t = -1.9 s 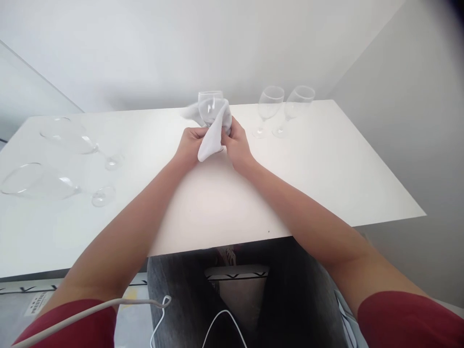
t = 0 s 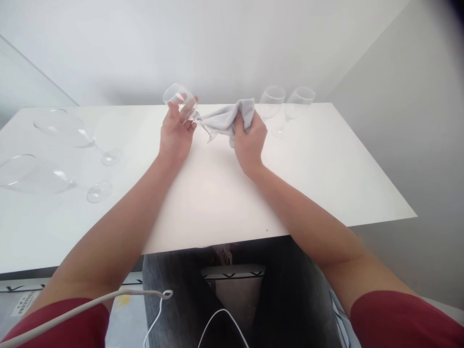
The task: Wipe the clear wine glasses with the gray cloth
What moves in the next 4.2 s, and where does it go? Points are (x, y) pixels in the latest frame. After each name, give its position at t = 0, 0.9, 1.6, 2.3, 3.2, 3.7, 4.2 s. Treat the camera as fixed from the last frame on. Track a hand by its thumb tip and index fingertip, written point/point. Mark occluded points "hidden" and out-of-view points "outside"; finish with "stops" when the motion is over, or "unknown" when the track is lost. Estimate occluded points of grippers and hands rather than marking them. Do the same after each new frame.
gray cloth: (232, 117) (234, 120) (227, 131) (208, 156) (216, 151) (221, 146) (225, 149)
clear wine glass: (186, 108) (198, 112) (189, 110) (207, 117) (256, 136) (247, 130) (248, 138)
left hand: (169, 99)/(189, 98) (196, 114)/(200, 101) (188, 108)/(191, 92) (211, 123)/(209, 107) (206, 114)/(216, 114) (219, 149)/(236, 136) (224, 141)/(234, 136)
right hand: (237, 113)/(235, 125) (229, 107)/(230, 117) (214, 122)/(215, 129) (212, 158)/(206, 152) (222, 155)/(223, 154) (231, 153)/(232, 138) (233, 159)/(232, 149)

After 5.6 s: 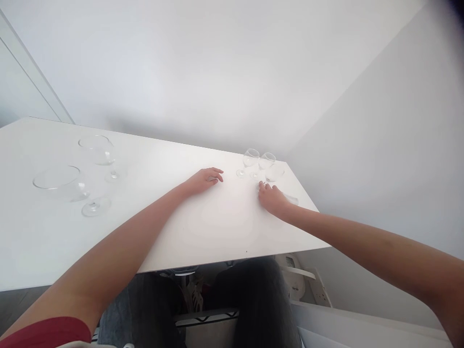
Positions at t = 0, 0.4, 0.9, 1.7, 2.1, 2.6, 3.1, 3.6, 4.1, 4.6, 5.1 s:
gray cloth: (291, 199) (294, 204) (179, 207) (200, 167) (211, 176) (219, 164) (208, 156) (209, 156) (208, 160) (211, 160) (213, 160)
clear wine glass: (102, 156) (102, 156) (102, 156) (200, 142) (194, 150) (190, 150) (184, 146) (191, 145) (193, 145) (192, 148) (197, 149)
left hand: (219, 182)/(223, 184) (218, 182)/(219, 187) (200, 168)/(200, 169) unknown
right hand: (269, 200)/(262, 192) (271, 202)/(265, 202) (189, 202)/(168, 181) (208, 152)/(204, 150) (216, 159)/(211, 157) (215, 159)/(224, 160) (210, 161)/(208, 146) (210, 162)/(207, 149) (211, 161)/(205, 157) (211, 164)/(210, 152) (215, 161)/(212, 158)

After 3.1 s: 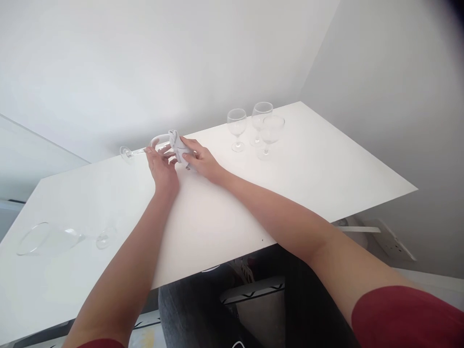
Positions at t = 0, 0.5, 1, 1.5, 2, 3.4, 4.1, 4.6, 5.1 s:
gray cloth: (181, 149) (179, 149) (179, 155) (183, 153) (185, 152) (185, 148) (185, 159) (189, 153) hidden
clear wine glass: (155, 148) (159, 144) (158, 144) (163, 146) (168, 145) (164, 152) (147, 154) (149, 155) (186, 152)
left hand: (142, 146)/(160, 141) (154, 146)/(164, 141) (156, 146)/(167, 137) (162, 146)/(167, 136) (166, 146)/(170, 139) (185, 154)/(175, 151) (167, 148)/(162, 156) (161, 147)/(160, 156) (191, 160)/(197, 164)
right hand: (184, 154)/(175, 137) (183, 155)/(174, 142) (181, 155)/(175, 152) (184, 157)/(178, 144) (186, 153)/(184, 150) (193, 139)/(197, 146) (196, 137)/(193, 145) (204, 136)/(203, 138) unknown

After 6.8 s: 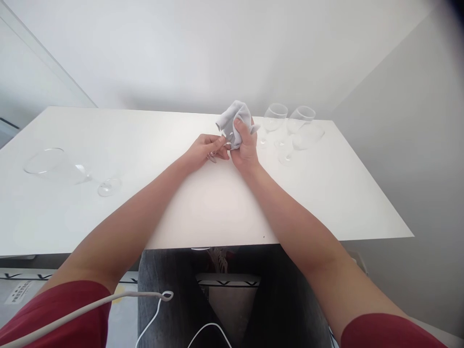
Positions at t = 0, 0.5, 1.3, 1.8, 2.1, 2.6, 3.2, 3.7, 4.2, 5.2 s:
gray cloth: (236, 122) (232, 119) (236, 118) (219, 123) (214, 137) (206, 143) (205, 149) (214, 150) (214, 147) (228, 136)
clear wine glass: (229, 134) (227, 133) (231, 133) (225, 119) (212, 119) (202, 124) (201, 122) (201, 122) (203, 124) (200, 120)
left hand: (226, 136)/(224, 149) (227, 143)/(222, 152) (231, 144)/(225, 154) (225, 137)/(223, 134) (206, 121)/(212, 120) (192, 108)/(209, 117) (187, 105)/(208, 114) (186, 107)/(207, 114) (190, 108)/(207, 115) (190, 113)/(201, 111)
right hand: (238, 116)/(235, 116) (227, 123)/(228, 118) (256, 112)/(238, 119) (223, 121)/(221, 126) (218, 123)/(213, 135) (206, 134)/(205, 143) (209, 132)/(207, 138) (206, 133)/(204, 144) (211, 130)/(211, 142) (228, 121)/(223, 131)

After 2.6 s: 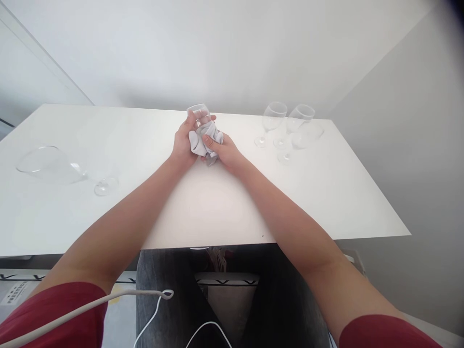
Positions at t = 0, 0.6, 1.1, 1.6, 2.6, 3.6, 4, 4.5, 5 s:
gray cloth: (204, 141) (204, 147) (213, 148) (212, 145) (227, 134) (204, 158) (256, 173) (258, 170) (245, 189)
clear wine glass: (200, 122) (199, 120) (200, 120) (201, 122) (198, 117) (209, 129) (275, 147) (277, 140) (277, 139)
left hand: (190, 106)/(208, 115) (185, 103)/(206, 111) (184, 104)/(205, 112) (188, 106)/(206, 113) (188, 111)/(199, 108) (210, 126)/(207, 105) (198, 112)/(206, 114) (211, 122)/(196, 144) (198, 112)/(189, 138)
right hand: (205, 132)/(204, 141) (207, 130)/(206, 136) (204, 131)/(203, 142) (210, 128)/(210, 140) (227, 119)/(222, 129) (208, 164)/(206, 156) (253, 178)/(256, 162) (260, 175)/(260, 158) (248, 194)/(247, 179)

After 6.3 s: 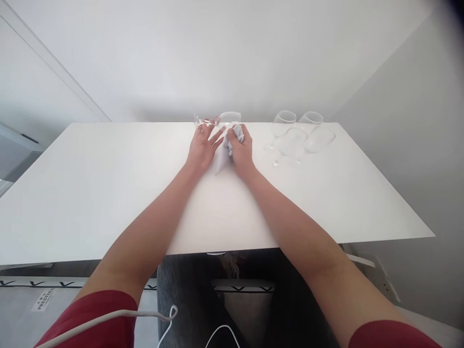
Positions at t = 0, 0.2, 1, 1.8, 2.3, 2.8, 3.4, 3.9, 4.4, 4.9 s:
gray cloth: (230, 146) (221, 155) (217, 130) (216, 132) (220, 130) (222, 130) (238, 130) (238, 122) (217, 132) (218, 144)
clear wine glass: (221, 122) (211, 127) (193, 125) (200, 123) (208, 117) (211, 122) (221, 129) (204, 131) (185, 128) (183, 129)
left hand: (208, 123)/(212, 122) (205, 121)/(210, 120) (187, 118)/(199, 118) (201, 120)/(204, 114) (210, 121)/(212, 115) (214, 122)/(211, 109) (208, 123)/(217, 130) (223, 144)/(219, 135) (208, 125)/(199, 136) (206, 127)/(198, 138)
right hand: (229, 129)/(230, 135) (219, 133)/(222, 137) (217, 144)/(212, 121) (214, 145)/(208, 124) (221, 135)/(215, 126) (228, 129)/(224, 127) (243, 123)/(240, 127) (251, 120)/(238, 118) (239, 122)/(231, 131) (226, 138)/(229, 128)

